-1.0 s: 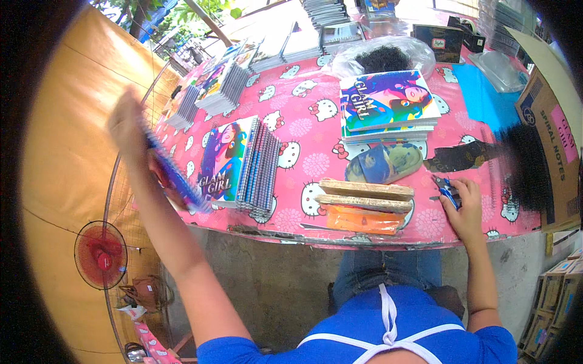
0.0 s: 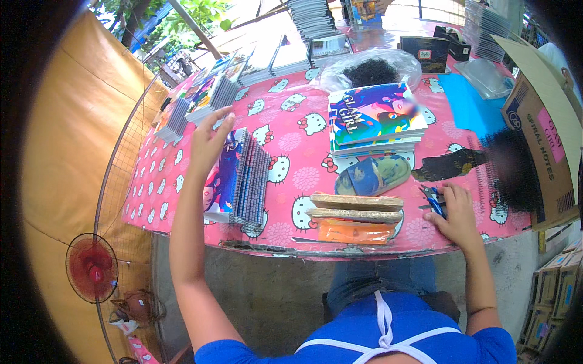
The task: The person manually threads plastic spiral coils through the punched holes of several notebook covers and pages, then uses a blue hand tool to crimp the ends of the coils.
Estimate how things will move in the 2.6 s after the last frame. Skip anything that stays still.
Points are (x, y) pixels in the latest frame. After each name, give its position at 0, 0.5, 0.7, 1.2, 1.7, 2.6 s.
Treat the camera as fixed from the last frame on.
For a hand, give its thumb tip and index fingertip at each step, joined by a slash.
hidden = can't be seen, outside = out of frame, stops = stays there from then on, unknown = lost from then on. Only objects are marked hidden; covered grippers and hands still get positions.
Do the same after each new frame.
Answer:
unbound Glam Girl notebook: (375, 112) (375, 112) (372, 112) (397, 111) (364, 188) (350, 205)
left hand: (233, 120)/(233, 111) outside outside (331, 187)/(297, 152) (313, 201)/(291, 176) (302, 202)/(272, 178)
right hand: (433, 212)/(442, 191) (423, 129)/(429, 118) (418, 108)/(424, 106) (440, 138)/(445, 125) (416, 208)/(413, 198) (411, 228)/(427, 181)

